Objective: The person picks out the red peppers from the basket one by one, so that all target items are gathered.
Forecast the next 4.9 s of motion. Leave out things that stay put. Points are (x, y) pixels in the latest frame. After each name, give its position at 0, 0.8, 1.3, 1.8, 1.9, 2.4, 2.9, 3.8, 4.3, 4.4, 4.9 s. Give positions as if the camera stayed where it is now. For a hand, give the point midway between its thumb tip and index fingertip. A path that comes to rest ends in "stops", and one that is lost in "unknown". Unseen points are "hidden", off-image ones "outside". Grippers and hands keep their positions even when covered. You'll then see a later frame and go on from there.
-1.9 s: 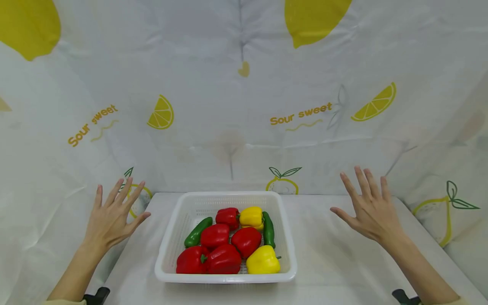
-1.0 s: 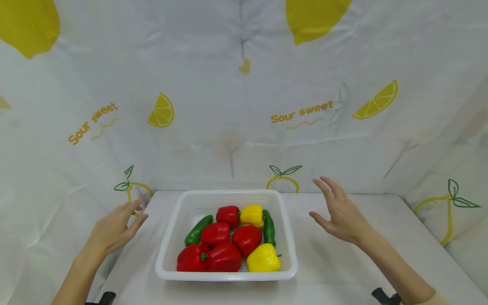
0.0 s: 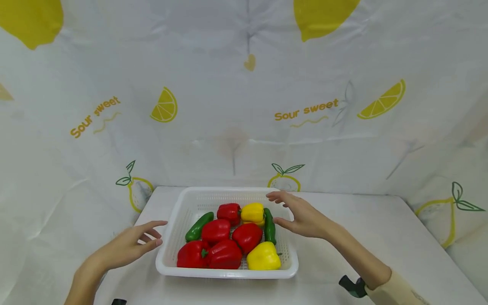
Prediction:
red bell pepper: (247, 237) (247, 237) (247, 237) (246, 237) (246, 237) (246, 237) (247, 236) (249, 232) (255, 222) (256, 222) (261, 215)
right hand: (276, 211) (251, 225) (248, 235) (247, 238) (248, 238) (249, 237) (248, 238) (250, 237) (255, 224) (255, 223) (257, 213)

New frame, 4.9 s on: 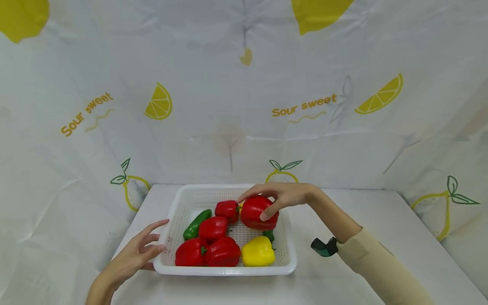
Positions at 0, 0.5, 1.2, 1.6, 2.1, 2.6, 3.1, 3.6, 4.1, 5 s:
red bell pepper: (259, 213) (274, 203) (295, 188) (306, 186) (315, 190) (318, 198) (318, 202) stops
right hand: (255, 211) (272, 201) (298, 190) (309, 188) (318, 190) (321, 197) (321, 201) (322, 201) (323, 199) (298, 182)

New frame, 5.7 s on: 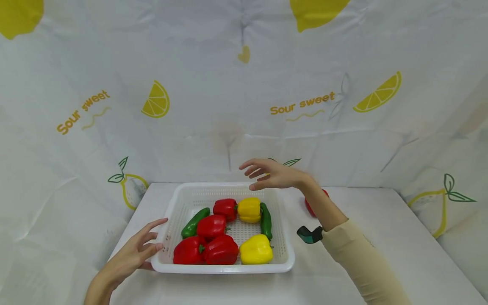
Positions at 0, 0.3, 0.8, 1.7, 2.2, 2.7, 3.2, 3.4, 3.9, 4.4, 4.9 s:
right hand: (251, 180) (239, 186) (229, 194) (225, 202) (228, 204) (229, 206) (229, 203) (228, 203) (228, 207) stops

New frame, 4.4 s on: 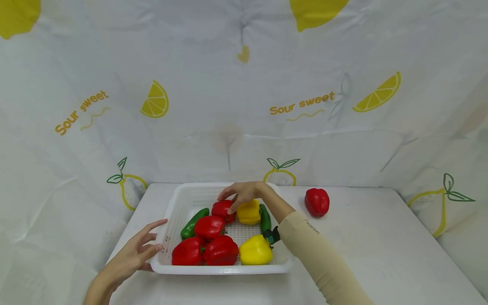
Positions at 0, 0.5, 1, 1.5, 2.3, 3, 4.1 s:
red bell pepper: (223, 211) (224, 212) (224, 212) (225, 210) (232, 199) (250, 191) (276, 188)
right hand: (228, 209) (227, 211) (226, 211) (226, 210) (235, 196) (255, 188) (284, 185)

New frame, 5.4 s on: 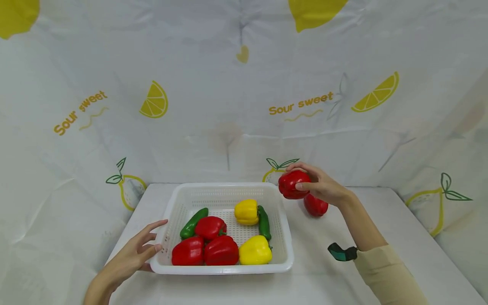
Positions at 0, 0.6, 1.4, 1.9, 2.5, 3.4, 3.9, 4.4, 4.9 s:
red bell pepper: (294, 185) (299, 181) (306, 184) (315, 183) (329, 183) (342, 191) (345, 195) (342, 200) (340, 202)
right hand: (297, 182) (304, 179) (307, 183) (315, 185) (331, 182) (347, 190) (348, 194) (344, 197) (342, 202)

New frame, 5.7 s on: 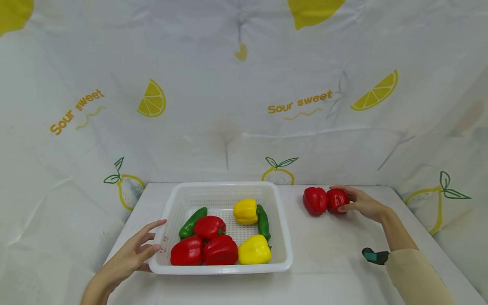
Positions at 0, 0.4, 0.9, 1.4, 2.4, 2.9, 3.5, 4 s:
right hand: (340, 200) (342, 195) (338, 184) (321, 181) (279, 177) (260, 178) (238, 184) (227, 194)

